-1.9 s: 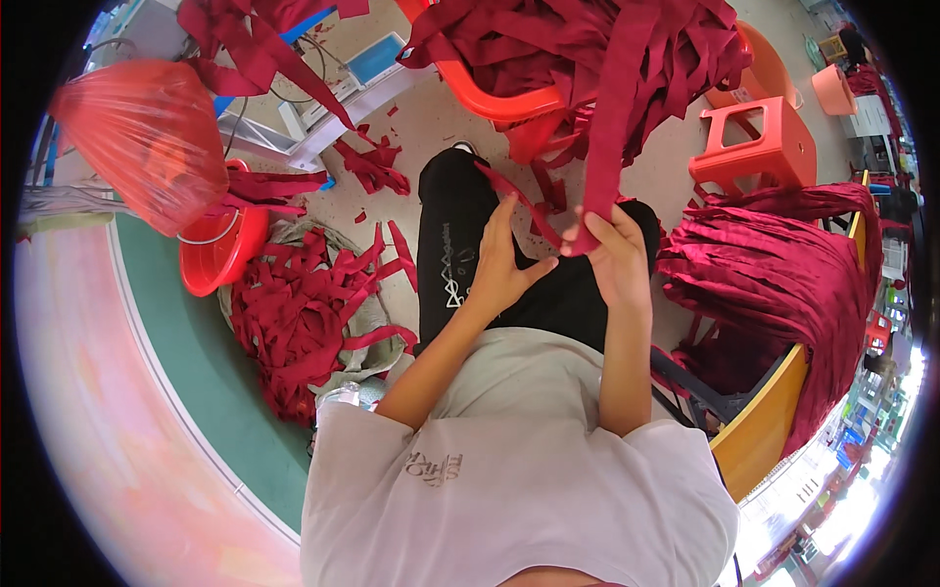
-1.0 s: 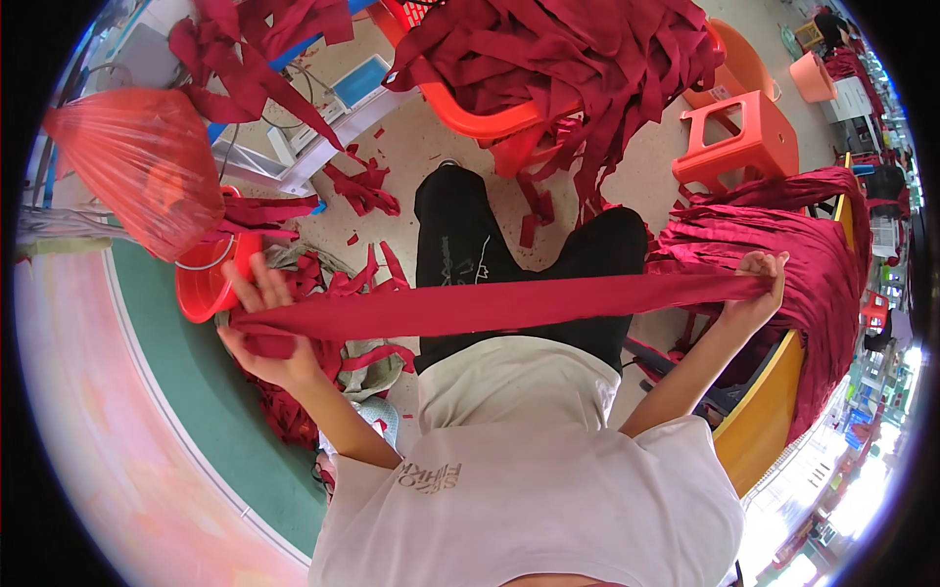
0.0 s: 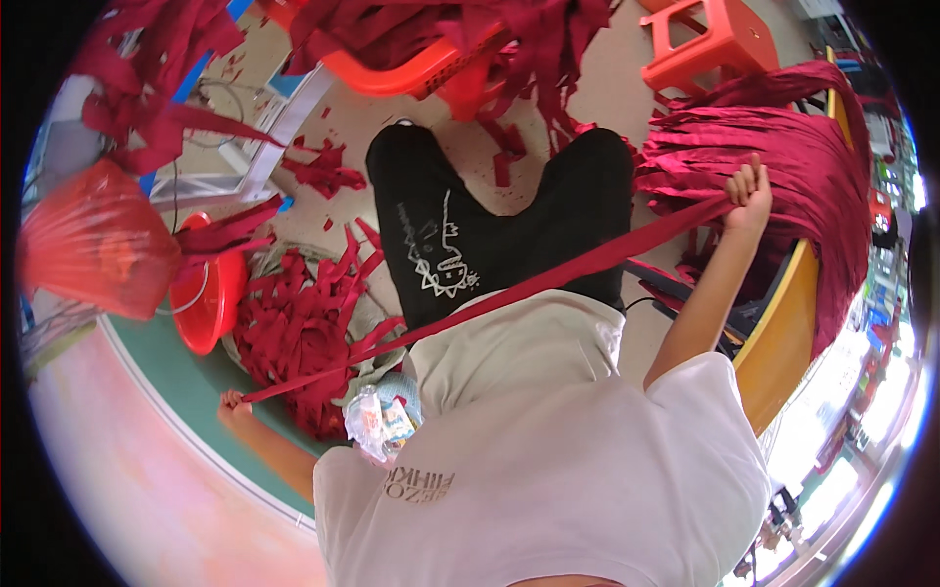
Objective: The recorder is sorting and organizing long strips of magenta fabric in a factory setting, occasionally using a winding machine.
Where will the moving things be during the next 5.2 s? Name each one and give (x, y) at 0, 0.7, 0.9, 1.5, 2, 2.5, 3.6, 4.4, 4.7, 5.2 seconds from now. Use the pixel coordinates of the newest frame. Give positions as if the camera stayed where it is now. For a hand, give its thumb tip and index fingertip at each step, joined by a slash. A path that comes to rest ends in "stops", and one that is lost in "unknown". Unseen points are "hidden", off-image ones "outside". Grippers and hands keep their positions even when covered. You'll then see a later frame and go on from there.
magenta fabric strip: (507, 295) (448, 218) (521, 244) (811, 387) (773, 342) (774, 411) (773, 341) stops
magenta fabric strip bunch: hidden hidden hidden hidden hidden hidden hidden (478, 182) (498, 234) (495, 323)
left hand: (217, 389)/(221, 400) (492, 199)/(502, 202) (550, 245)/(528, 269) (680, 280)/(682, 278) (532, 166)/(534, 174) (543, 167)/(542, 177) (496, 178)/(508, 185) (457, 130)/(489, 132) (252, 249)/(259, 245) (226, 379)/(227, 375)
right hand: (763, 165)/(750, 151) (482, 235)/(462, 175) (497, 301)/(486, 247) (845, 410)/(840, 411) (749, 362)/(757, 360) (749, 360)/(769, 355) (530, 43)/(528, 42) (529, 259)/(520, 246) (699, 193)/(700, 162) (842, 182)/(841, 180)

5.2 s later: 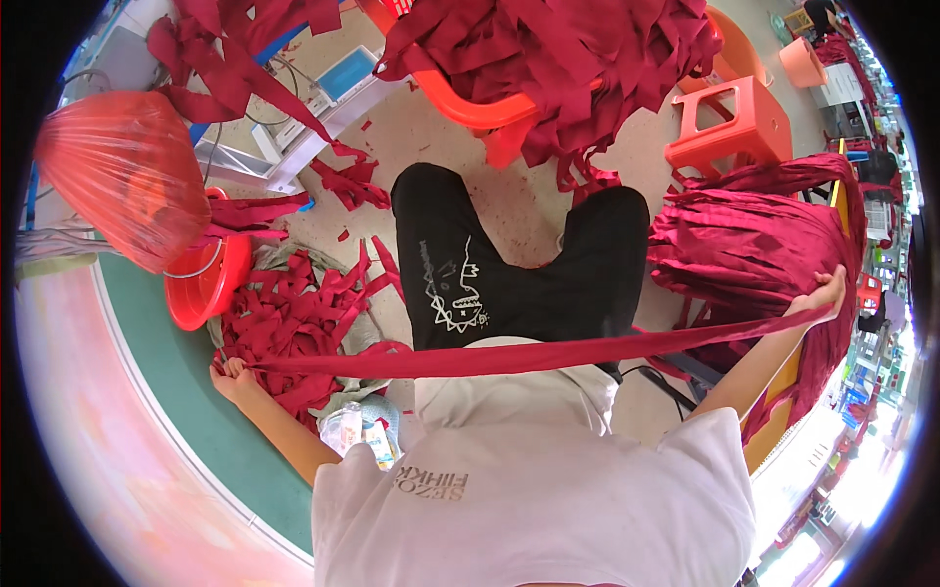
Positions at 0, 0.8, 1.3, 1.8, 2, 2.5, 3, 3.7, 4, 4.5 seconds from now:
magenta fabric strip bunch: (521, 357) (502, 334) (502, 336) (499, 333) (496, 335) (422, 311) (427, 308) (479, 314) (515, 319) (488, 311)
magenta fabric strip: hidden (542, 133) (525, 179) (553, 303) (550, 302) (507, 268) (499, 254) hidden hidden hidden
magenta fabric strip: hidden hidden hidden hidden hidden hidden hidden hidden (553, 113) (525, 192)
left hand: (211, 364)/(213, 360) (455, 237)/(474, 239) (526, 219)/(544, 245) (412, 179)/(432, 202) (461, 207)/(484, 234) (464, 219)/(500, 220) (515, 255)/(542, 235) (269, 244)/(286, 266) (422, 233)/(434, 254) (493, 202)/(535, 230)
right hand: (834, 262)/(833, 261) (531, 161)/(545, 147) (543, 332)/(541, 324) (651, 366)/(650, 368) (629, 326)/(633, 312) (518, 299)/(513, 283) (517, 270)/(515, 277) (628, 295)/(629, 280) (556, 129)/(560, 115) (544, 343)/(549, 336)

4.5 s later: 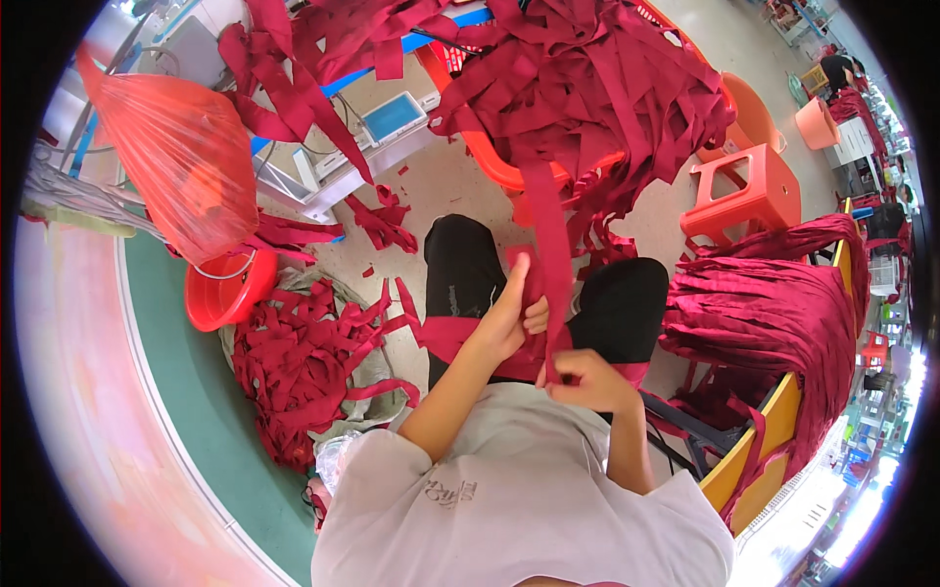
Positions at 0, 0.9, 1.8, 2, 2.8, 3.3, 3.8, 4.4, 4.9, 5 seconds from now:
magenta fabric strip bunch: (507, 352) (475, 342) (476, 338) (518, 352) (543, 361) (544, 357) (544, 351) (532, 351) (540, 369) (544, 365)
magenta fabric strip: (551, 249) (565, 299) (545, 318) (519, 315) hidden hidden hidden hidden hidden hidden
magenta fabric strip: hidden hidden hidden hidden hidden (560, 232) (581, 343) (555, 340) (654, 220) (669, 244)
left hand: (523, 255)/(557, 284) (522, 293)/(557, 318) (537, 286)/(559, 303) (467, 254)/(498, 274) (485, 301)/(492, 329) (534, 263)/(565, 291) (549, 241)/(556, 264) (513, 269)/(533, 302) (476, 286)/(476, 318) (477, 284)/(477, 317)
right hand: (553, 387)/(559, 381) (579, 310)/(565, 302) (541, 344)/(563, 294) (541, 353)/(560, 298) (623, 128)/(633, 128) (579, 342)/(580, 336) (624, 425)/(630, 421) (577, 342)/(577, 342) (652, 259)/(646, 254) (666, 309)/(669, 307)

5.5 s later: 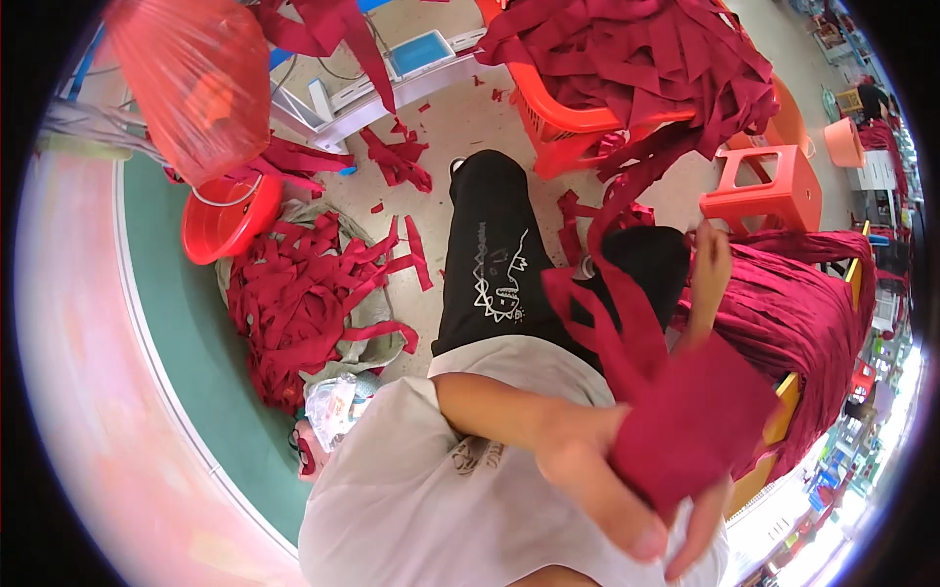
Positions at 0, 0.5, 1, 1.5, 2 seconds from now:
magenta fabric strip bunch: (668, 411) (669, 518) (677, 498) (679, 503) (690, 497)
left hand: (648, 535)/(658, 548) outside outside outside outside
right hand: (698, 237)/(699, 234) (601, 74)/(609, 45) (608, 75)/(616, 54) (600, 62)/(605, 54) (512, 192)/(510, 183)

